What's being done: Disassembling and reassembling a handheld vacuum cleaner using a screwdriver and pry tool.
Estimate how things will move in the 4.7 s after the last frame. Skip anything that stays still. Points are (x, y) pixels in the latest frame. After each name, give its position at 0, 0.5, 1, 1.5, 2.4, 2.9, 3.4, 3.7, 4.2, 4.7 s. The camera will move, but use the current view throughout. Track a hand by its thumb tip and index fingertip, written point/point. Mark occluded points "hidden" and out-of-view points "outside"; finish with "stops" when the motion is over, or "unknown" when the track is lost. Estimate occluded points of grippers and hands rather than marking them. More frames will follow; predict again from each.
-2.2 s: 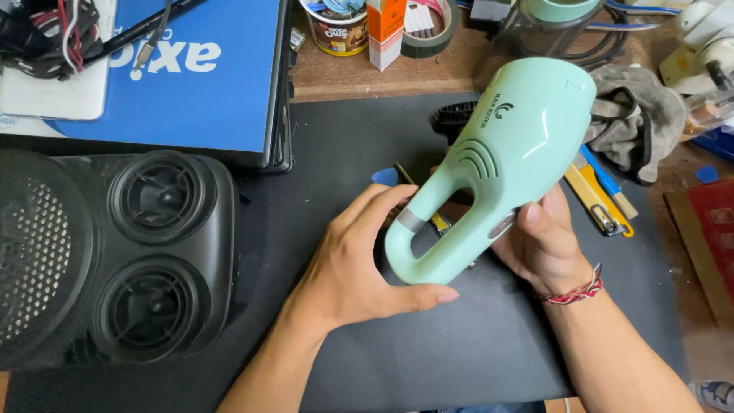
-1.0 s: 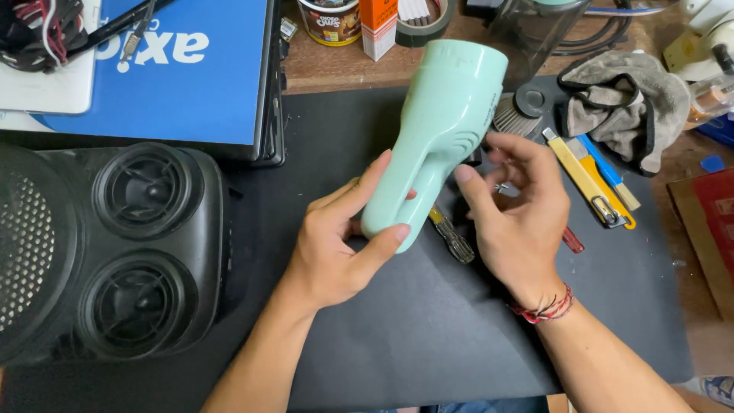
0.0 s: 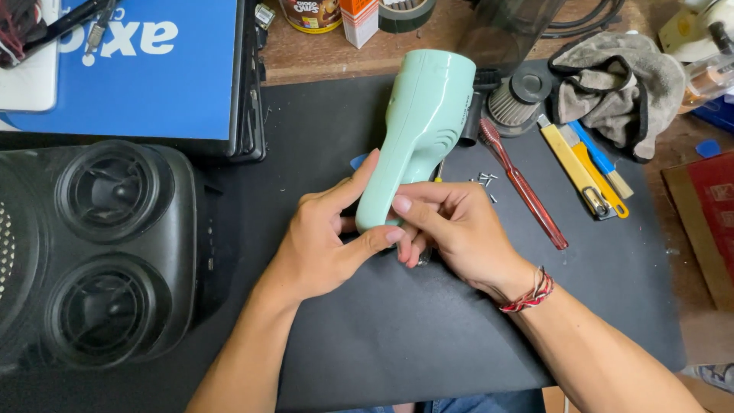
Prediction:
mint green handheld vacuum body: (417, 132) (420, 131) (417, 131) (393, 132) (446, 140) (388, 156) (394, 137) (399, 138) stops
left hand: (397, 233)/(375, 154) (394, 233)/(376, 155) (390, 228)/(372, 150) (334, 182)/(352, 143) (347, 216)/(365, 149) (317, 193)/(339, 150) (317, 192)/(344, 146) (330, 198)/(355, 149) (339, 204)/(352, 151) (346, 210)/(356, 151)
right hand: (396, 203)/(377, 208) (406, 214)/(377, 202) (396, 207)/(380, 208) (448, 169)/(447, 150) (443, 198)/(451, 160) (407, 195)/(414, 157) (339, 194)/(334, 170) (352, 195)/(347, 175) (362, 200)/(361, 176) (364, 201)/(363, 178)

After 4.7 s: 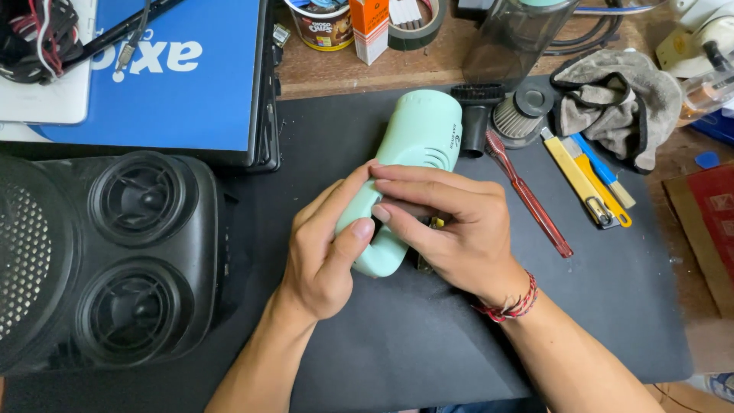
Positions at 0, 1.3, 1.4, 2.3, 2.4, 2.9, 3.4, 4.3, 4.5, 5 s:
mint green handheld vacuum body: (413, 155) (416, 156) (418, 153) (415, 156) (416, 156) (416, 155) (415, 156) (411, 154) (414, 154) (366, 177)
left hand: (362, 219)/(370, 163) (379, 222)/(381, 165) (384, 222)/(383, 165) (377, 221)/(380, 165) (377, 221)/(380, 165) (380, 222)/(383, 166) (380, 225)/(383, 165) (408, 251)/(378, 162) (405, 253)/(380, 166) (318, 227)/(316, 163)
right hand: (378, 210)/(377, 188) (390, 208)/(395, 198) (393, 206)/(398, 196) (394, 207)/(394, 198) (392, 208)/(396, 198) (403, 209)/(404, 206) (395, 209)/(406, 204) (398, 208)/(406, 198) (397, 211)/(412, 204) (394, 195)/(405, 165)

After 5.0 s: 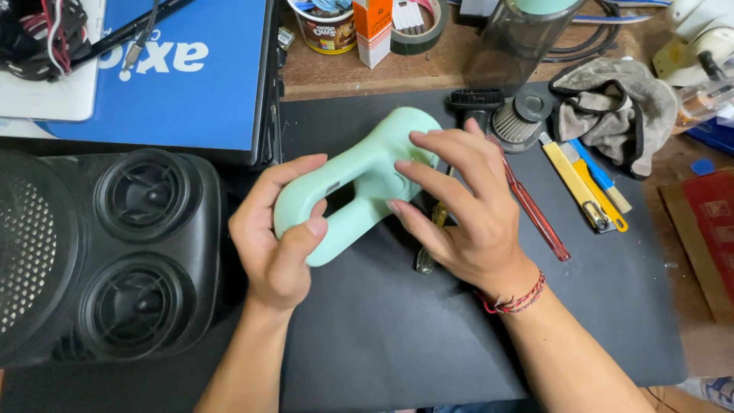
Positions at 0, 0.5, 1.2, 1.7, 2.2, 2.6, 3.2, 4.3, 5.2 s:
mint green handheld vacuum body: (367, 178) (368, 237) (366, 259) (358, 255) (398, 239) (391, 234) (382, 255) (373, 254) (373, 255)
left hand: (319, 226)/(318, 164) (315, 250)/(365, 213) (384, 245)/(375, 219) (378, 234)/(364, 206) (384, 230)/(379, 194) (374, 221)/(376, 203) (377, 240)/(348, 256) (368, 233)/(367, 237) (362, 240)/(374, 242)
right hand: (394, 196)/(405, 167) (389, 229)/(383, 190) (388, 248)/(384, 214) (383, 244)/(387, 207) (376, 228)/(371, 196) (372, 222)/(369, 204) (385, 227)/(413, 228) (382, 209)/(388, 209) (386, 210)/(413, 213)

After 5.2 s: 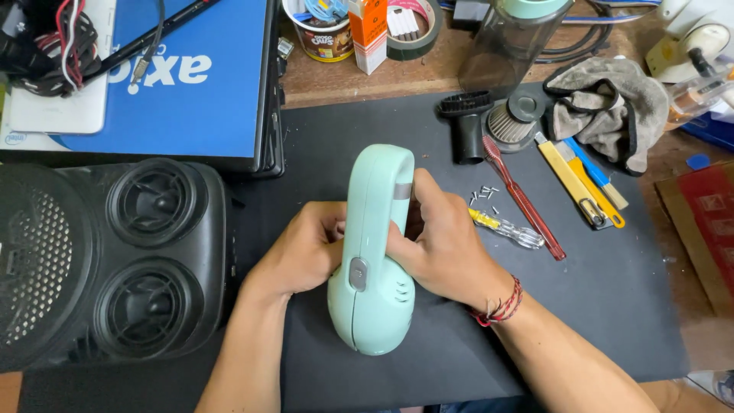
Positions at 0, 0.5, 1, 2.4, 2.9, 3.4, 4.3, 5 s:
mint green handheld vacuum body: (372, 255) (375, 255) (371, 254) (367, 269) (367, 257) (350, 263) (332, 309) (353, 275)
left hand: (362, 241)/(373, 243) (361, 248)/(367, 247) (382, 218)/(372, 238) (376, 234)/(366, 252) (380, 227)/(367, 250) (381, 232)/(377, 245) (408, 286)/(420, 269) (363, 203)/(391, 219)
right hand: (383, 211)/(408, 214) (383, 218)/(409, 224) (383, 219)/(408, 226) (373, 238)/(407, 240) (380, 224)/(408, 229) (371, 236)/(400, 240) (420, 226)/(387, 210) (406, 192)/(375, 181)

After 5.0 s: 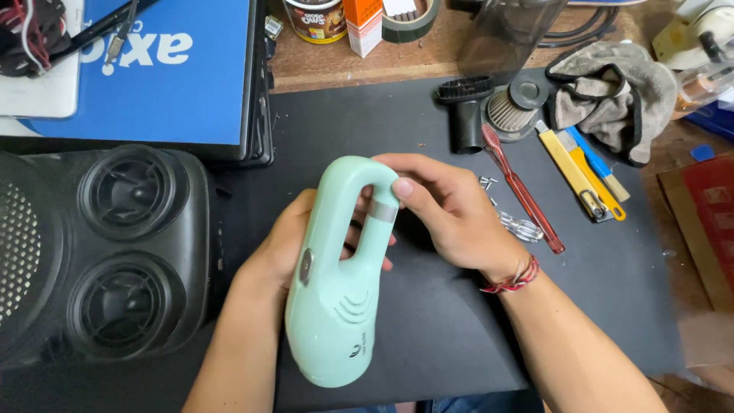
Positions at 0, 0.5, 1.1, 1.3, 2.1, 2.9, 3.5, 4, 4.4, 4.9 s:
mint green handheld vacuum body: (339, 275) (330, 253) (363, 246) (375, 247) (407, 241) stops
gray cleaning cloth: (612, 99) (612, 99) (612, 99) (612, 99) (612, 99) (634, 63) (640, 53) (625, 56) stops
clear plastic bit-set cover with orange loop: (704, 83) (704, 83) (704, 83) (704, 83) hidden outside (650, 184) stops
left hand: (354, 194)/(384, 211) (362, 179)/(327, 139) (409, 150)/(342, 114) (436, 129)/(357, 79) (629, 157)/(589, 90) (674, 135)/(664, 111) (647, 99)/(644, 88) (671, 111)/(670, 100) (699, 105)/(696, 98) (708, 102)/(701, 98)
right hand: (400, 183)/(367, 171) (384, 172)/(373, 165) (503, 99)/(489, 92) (631, 52)/(625, 31) (726, 77)/(700, 56) outside (726, 110)/(708, 123) outside outside outside

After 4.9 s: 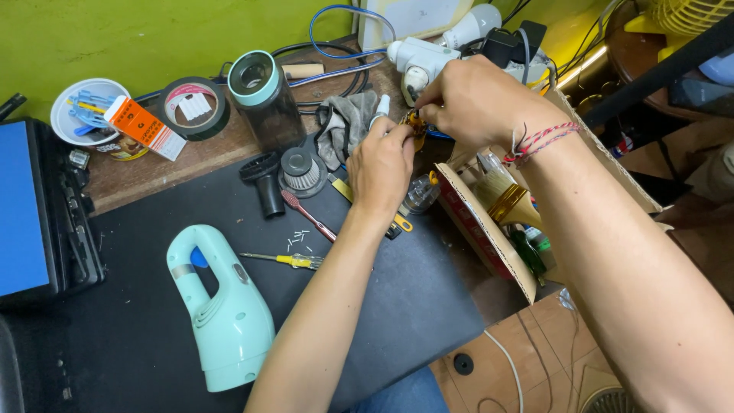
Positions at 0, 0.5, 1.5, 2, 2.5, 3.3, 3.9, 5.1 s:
black precision screwdriver handle: (417, 111) (411, 113) (411, 114) (415, 102) hidden hidden hidden (208, 243)
small metal screwdriver bit: hidden hidden hidden (367, 104) (296, 149) (252, 212) (257, 211) (188, 230)
left hand: (412, 139)/(410, 136) (413, 133)/(404, 133) (410, 136)/(406, 133) (365, 104)/(367, 101) (293, 147)/(292, 138) (254, 212)/(246, 205) (259, 212)/(253, 214) (181, 220)/(180, 220)
right hand: (428, 108)/(427, 117) (424, 116)/(415, 123) (422, 117)/(413, 120) (432, 116)/(441, 122) (359, 198)/(363, 202) (375, 155)/(373, 146) (440, 116)/(432, 95) (218, 235)/(196, 236)

